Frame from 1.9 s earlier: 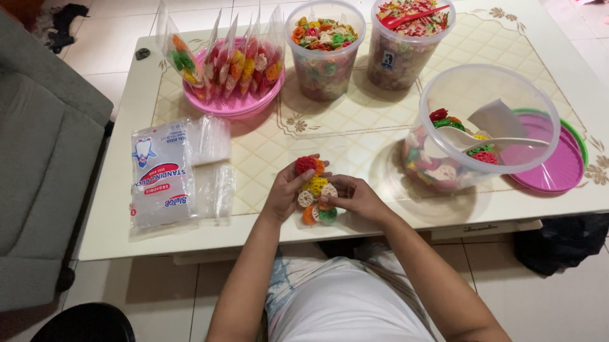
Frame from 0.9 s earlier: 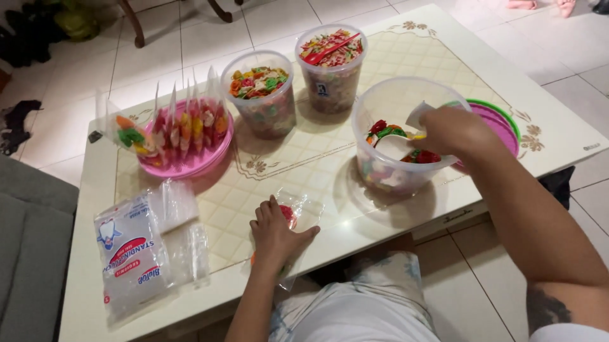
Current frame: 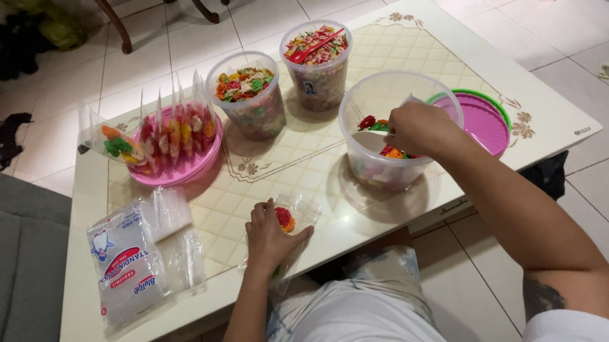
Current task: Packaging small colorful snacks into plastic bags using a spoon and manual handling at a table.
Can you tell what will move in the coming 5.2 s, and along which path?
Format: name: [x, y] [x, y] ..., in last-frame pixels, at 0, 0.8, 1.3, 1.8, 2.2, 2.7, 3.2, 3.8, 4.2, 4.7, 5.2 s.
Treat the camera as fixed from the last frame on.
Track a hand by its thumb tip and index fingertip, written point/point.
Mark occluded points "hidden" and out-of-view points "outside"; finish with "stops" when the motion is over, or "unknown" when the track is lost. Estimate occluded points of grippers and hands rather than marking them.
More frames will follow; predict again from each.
clear pouch of colorful snacks: [285, 231] [283, 232] [274, 232] [273, 224] [271, 227] [263, 229] [267, 228] [267, 229] [266, 229] [262, 230] [267, 231]
white plastic spoon: [379, 142] [377, 152] [360, 171] [353, 152] [312, 167] [339, 119] [355, 165] [347, 166] [347, 169] [339, 162] [329, 153]
large clear snack tub: [396, 133] [385, 139] [366, 155] stops
left hand: [313, 229]/[270, 200] [309, 228]/[270, 200] [300, 228]/[260, 202] [300, 227]/[262, 188] [306, 233]/[258, 184] [296, 231]/[247, 186] [297, 231]/[253, 190] [298, 232]/[253, 191] [296, 232]/[251, 192] [292, 234]/[248, 194] [302, 238]/[254, 187]
right hand: [391, 142]/[400, 141] [389, 150]/[396, 150] [378, 163]/[382, 166] [379, 144]/[382, 151] [344, 161]/[349, 162] [366, 122]/[384, 118] [372, 159]/[381, 157] [363, 162]/[373, 158] [356, 162]/[368, 156] [367, 158]/[377, 160] [364, 144]/[381, 156]

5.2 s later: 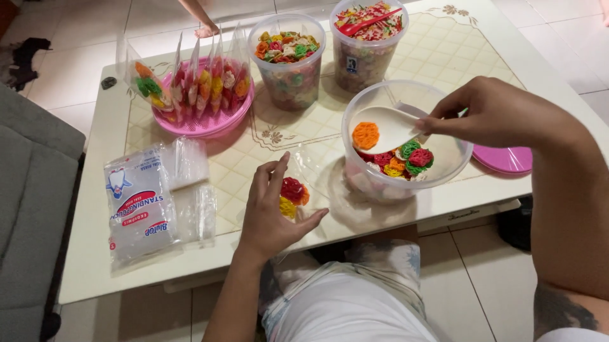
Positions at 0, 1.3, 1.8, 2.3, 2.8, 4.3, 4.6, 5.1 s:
clear pouch of colorful snacks: [293, 199] [285, 192] [291, 192] [303, 187] [299, 192] [311, 213] stops
large clear snack tub: [402, 143] [409, 140] [434, 125] stops
left hand: [324, 213]/[288, 153] [310, 188]/[260, 155] [300, 167]/[265, 160] [293, 181]/[290, 161] [300, 189]/[303, 172] [300, 179]/[302, 179] [301, 179]/[303, 179] [305, 181]/[304, 179]
right hand: [414, 129]/[426, 145] [389, 183]/[387, 177] [384, 174]/[393, 156] [301, 208]/[299, 200] [293, 212]/[292, 202] [307, 173]/[308, 175] [308, 176]/[310, 175] [306, 178]/[309, 178]

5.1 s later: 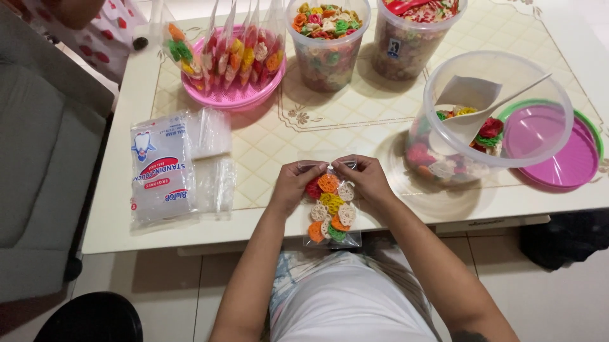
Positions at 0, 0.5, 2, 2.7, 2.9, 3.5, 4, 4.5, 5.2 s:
left hand: [330, 166]/[329, 164] [329, 165]/[328, 162] [331, 169]/[330, 166] [333, 172]/[330, 167] [333, 170]/[331, 168] [324, 163]/[327, 170] [308, 154]/[324, 165] [314, 158]/[321, 168] [308, 153]/[325, 166]

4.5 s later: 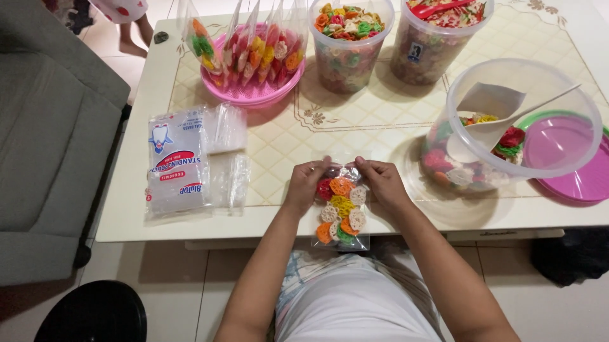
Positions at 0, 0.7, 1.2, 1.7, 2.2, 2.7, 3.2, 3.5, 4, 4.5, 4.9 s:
clear pouch of colorful snacks: [341, 204] [341, 205] [345, 188] [334, 171] [338, 169] [331, 167] [329, 164] [310, 152] [254, 54] [272, 70] [272, 64]
left hand: [330, 159]/[337, 169] [324, 153]/[341, 168] [349, 179]/[346, 168] [333, 161]/[325, 157] [338, 172]/[327, 156] [330, 166]/[324, 151] [324, 158]/[322, 150] [311, 146]/[304, 133] [247, 65]/[243, 47] [264, 78]/[263, 65] [263, 76]/[250, 73]
right hand: [356, 159]/[351, 167] [354, 158]/[350, 167] [374, 146]/[359, 150] [332, 180]/[346, 177] [347, 169]/[352, 152] [347, 170]/[351, 152] [351, 167]/[353, 153] [343, 171]/[349, 152] [350, 167]/[350, 154] stops

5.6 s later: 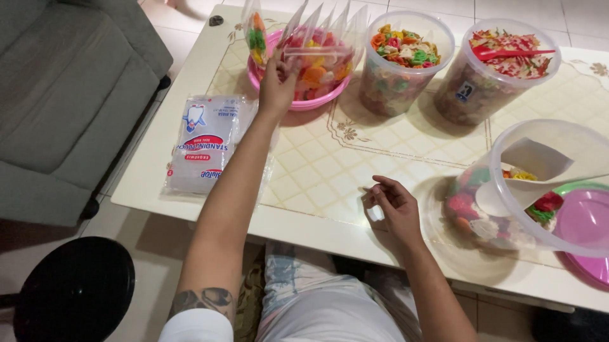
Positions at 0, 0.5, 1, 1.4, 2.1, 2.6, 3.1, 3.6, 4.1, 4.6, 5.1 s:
empty clear plastic pouch: hidden hidden hidden hidden [244, 176] [287, 174] [327, 181] [327, 178] [336, 179] [344, 179] [333, 187]
left hand: [298, 63]/[283, 46] [295, 64]/[280, 65] [300, 115]/[302, 87] [268, 190]/[266, 169] [252, 192]/[249, 176] [322, 202]/[324, 192] [365, 221]/[362, 186] [369, 219]/[355, 173] [362, 221]/[362, 178] [340, 192]/[351, 185] [366, 235]/[375, 165]
right hand: [375, 190]/[373, 179] [375, 190]/[372, 180] [375, 191]/[372, 181] [372, 193]/[369, 182] [370, 193]/[366, 184] [368, 192]/[364, 185] [367, 189]/[364, 190] [357, 201]/[360, 197] [352, 211]/[360, 210] [366, 199]/[371, 204] [360, 201]/[378, 202]

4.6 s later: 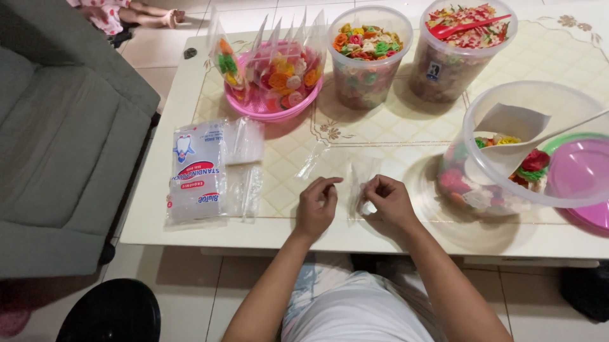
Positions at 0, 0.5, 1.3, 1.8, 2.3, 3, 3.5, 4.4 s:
empty clear plastic pouch: [335, 175] [325, 184] [318, 189] [318, 193] [320, 190] stops
left hand: [333, 188]/[342, 179] [365, 224]/[361, 156] [356, 209]/[354, 160] [356, 216]/[353, 167] [347, 203]/[350, 166] [345, 208]/[353, 171] stops
right hand: [361, 190]/[367, 194] [353, 193]/[371, 191] [344, 203]/[344, 188] [347, 194]/[341, 182] [344, 202]/[347, 189] [343, 206]/[346, 177] stops

